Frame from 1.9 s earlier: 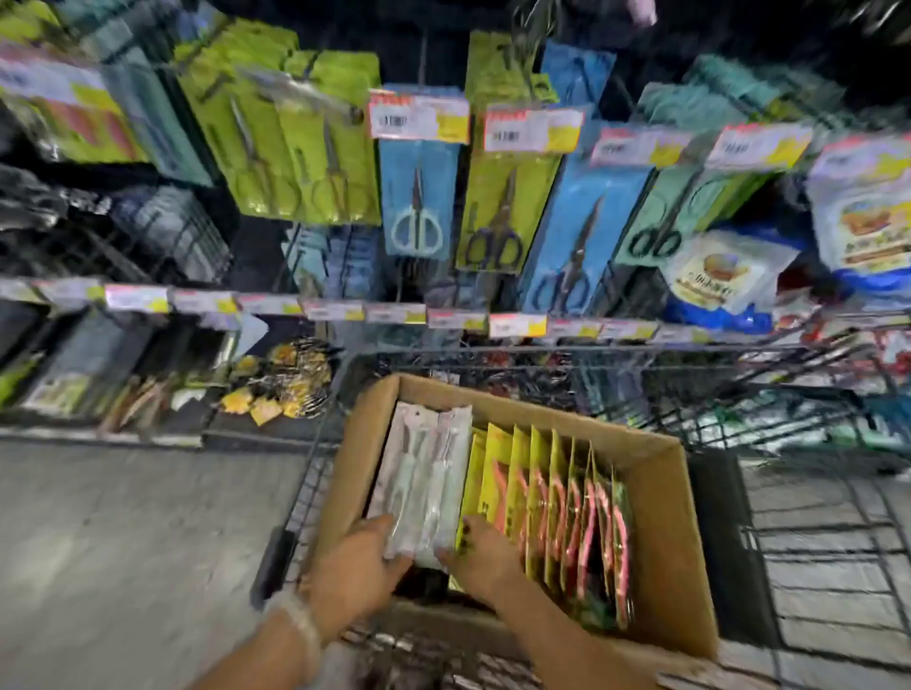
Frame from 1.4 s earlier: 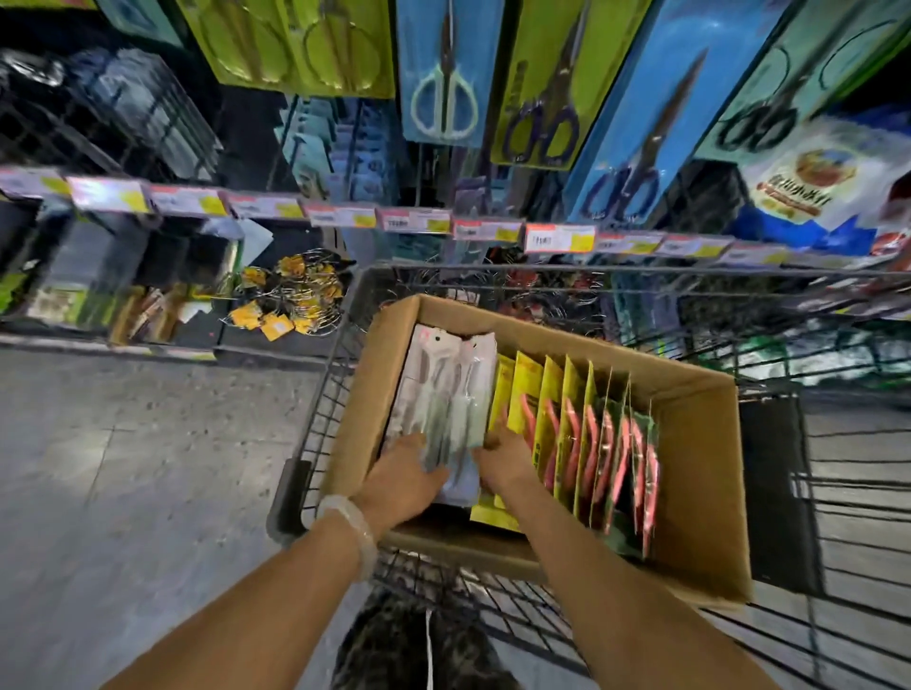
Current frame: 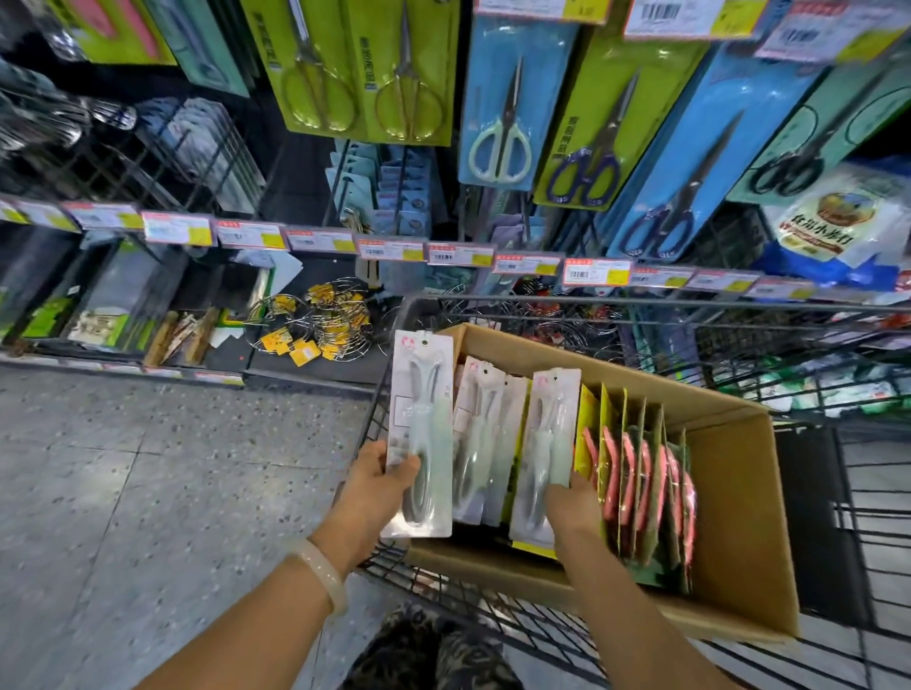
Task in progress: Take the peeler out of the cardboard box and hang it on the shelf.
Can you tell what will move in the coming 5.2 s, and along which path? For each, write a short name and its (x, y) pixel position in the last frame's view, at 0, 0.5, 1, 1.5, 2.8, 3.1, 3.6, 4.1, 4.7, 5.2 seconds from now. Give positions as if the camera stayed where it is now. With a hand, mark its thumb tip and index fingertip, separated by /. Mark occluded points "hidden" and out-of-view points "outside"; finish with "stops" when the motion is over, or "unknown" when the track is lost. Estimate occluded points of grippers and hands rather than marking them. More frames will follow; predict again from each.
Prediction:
pale green peeler in white blister pack: (421, 434) (445, 434) (216, 447) outside hidden hidden hidden hidden hidden outside
pale green peeler in white blister pack: (545, 455) (533, 433) (333, 426) outside hidden hidden hidden hidden hidden hidden
left hand: (414, 454)/(412, 453) (438, 458)/(439, 437) (236, 481)/(220, 453) outside unknown
right hand: (557, 496)/(551, 480) (531, 447)/(541, 428) (334, 457)/(348, 422) outside unknown

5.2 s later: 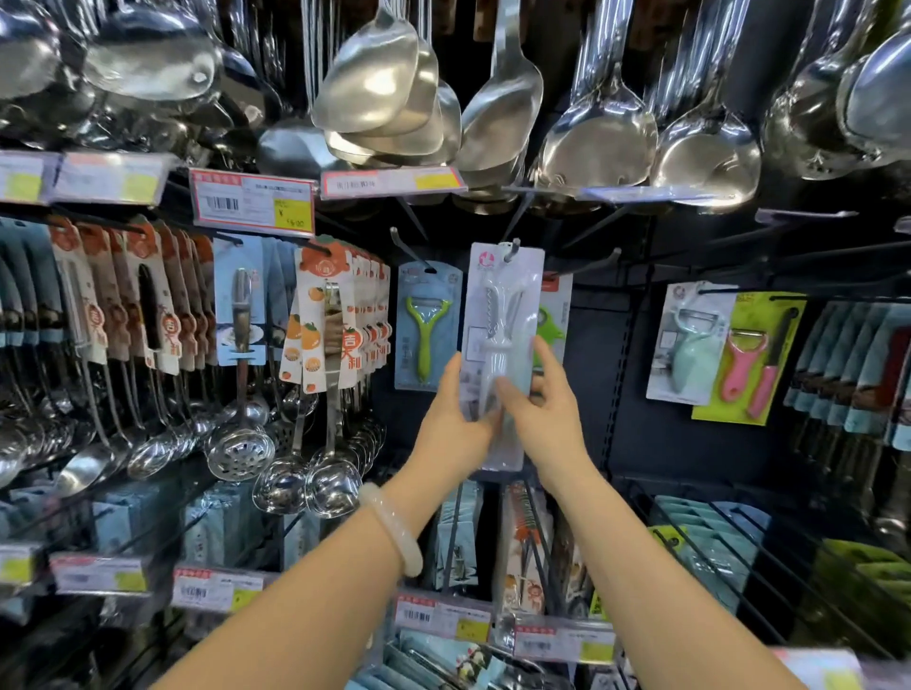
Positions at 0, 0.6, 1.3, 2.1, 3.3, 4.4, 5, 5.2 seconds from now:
pale green peeler in white blister pack: (500, 356) (504, 313) stops
left hand: (507, 402)/(465, 346) (550, 522)/(537, 445) outside outside outside outside outside outside
right hand: (497, 376)/(529, 329) (561, 516)/(572, 449) outside outside outside outside outside outside

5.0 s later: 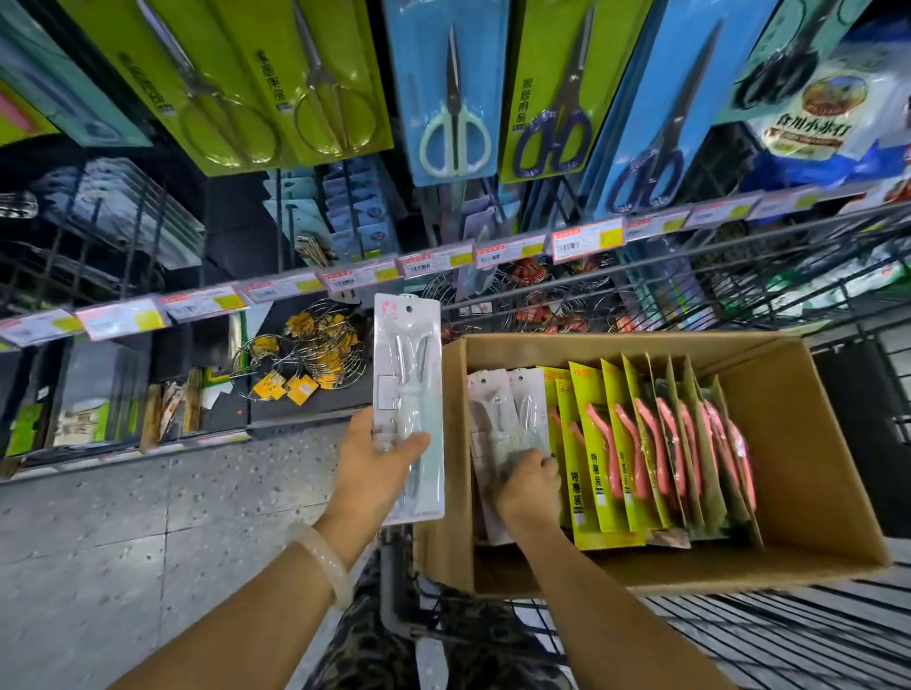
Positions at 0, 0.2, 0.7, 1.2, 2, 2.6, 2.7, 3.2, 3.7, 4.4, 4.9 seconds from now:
pale green peeler in white blister pack: (408, 407) (418, 411) (418, 396) outside outside hidden hidden hidden hidden hidden hidden
pale green peeler in white blister pack: (495, 450) (527, 454) (517, 393) outside hidden hidden hidden hidden hidden hidden hidden
left hand: (426, 433)/(406, 410) (436, 434)/(414, 407) (437, 424)/(417, 394) outside outside unknown
right hand: (498, 482)/(526, 456) (512, 480)/(546, 458) (496, 442)/(532, 389) outside/(13, 437) outside unknown

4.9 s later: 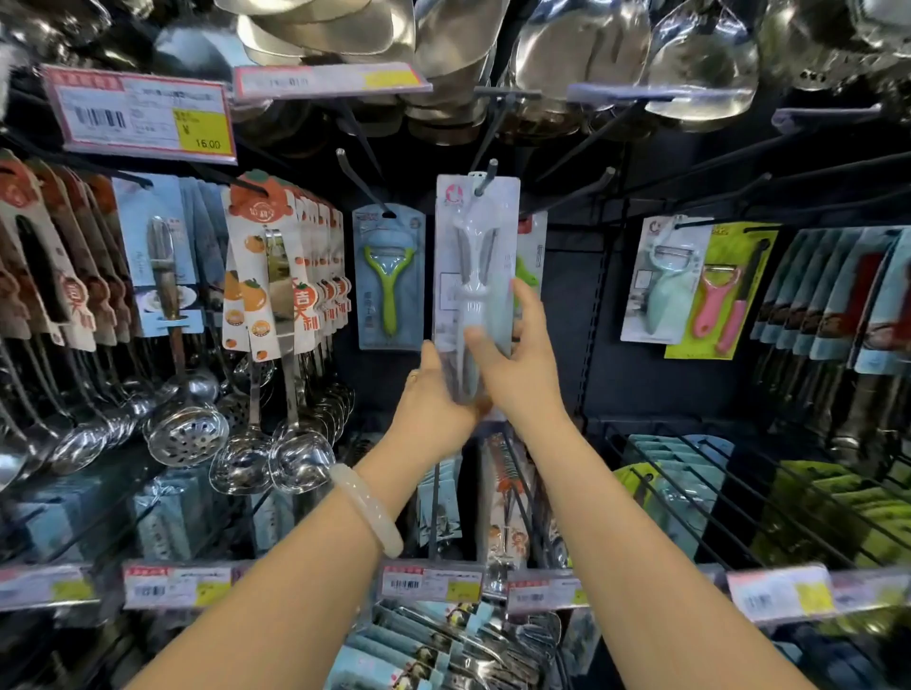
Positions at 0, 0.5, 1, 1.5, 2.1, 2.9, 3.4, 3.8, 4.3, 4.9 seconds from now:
left hand: (510, 393)/(459, 352) (589, 581)/(592, 494) outside outside outside outside outside outside outside outside
right hand: (465, 323)/(507, 274) (609, 571)/(614, 511) outside outside outside outside outside outside outside outside

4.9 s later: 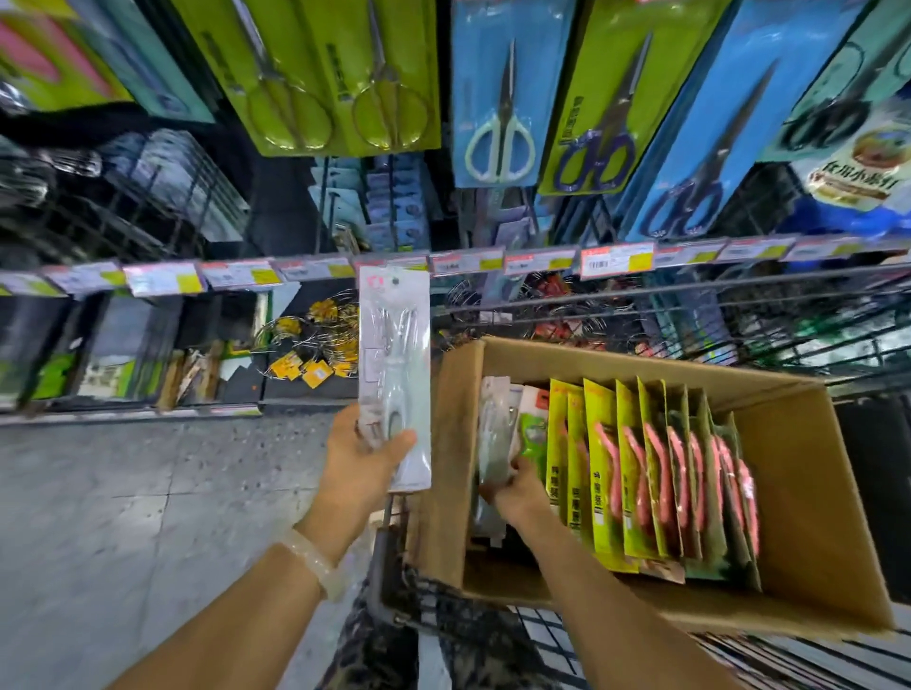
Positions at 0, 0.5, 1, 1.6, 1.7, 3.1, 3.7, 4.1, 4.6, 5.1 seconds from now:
pale green peeler in white blister pack: (394, 377) (415, 363) (484, 366) (232, 336) (107, 342) outside hidden outside outside outside
pale green peeler in white blister pack: (497, 448) (508, 457) (589, 426) (284, 347) (126, 355) hidden hidden hidden hidden hidden
left hand: (411, 432)/(388, 408) (424, 419)/(398, 391) (495, 429)/(466, 396) (265, 414)/(214, 390) (151, 431)/(84, 407) outside unknown
right hand: (481, 483)/(501, 463) (524, 492)/(515, 470) (574, 450)/(590, 426) (320, 380)/(364, 337) (216, 388)/(249, 342) outside unknown

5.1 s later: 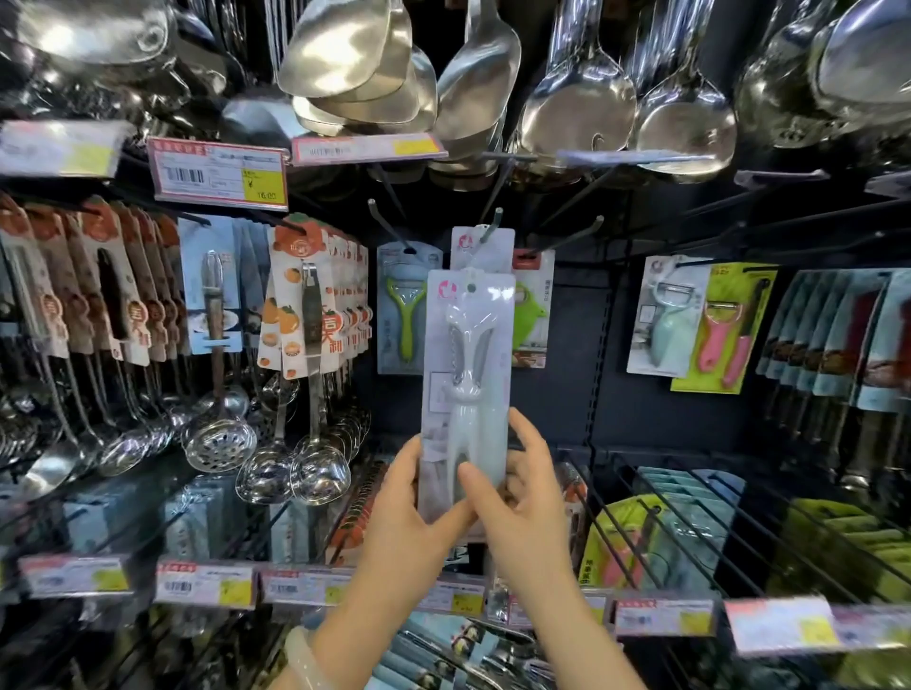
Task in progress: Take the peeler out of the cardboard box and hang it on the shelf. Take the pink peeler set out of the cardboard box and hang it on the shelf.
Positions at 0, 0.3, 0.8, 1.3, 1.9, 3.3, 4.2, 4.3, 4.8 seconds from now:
pale green peeler in white blister pack: (467, 396) (491, 322) (488, 341) (481, 320) (481, 320) hidden hidden hidden hidden
left hand: (493, 483)/(461, 424) (509, 423)/(487, 357) (501, 424)/(490, 371) (484, 471)/(432, 413) outside outside outside outside outside
right hand: (459, 465)/(499, 403) (491, 396)/(528, 333) (487, 390)/(516, 340) (481, 426)/(517, 380) outside outside outside outside outside

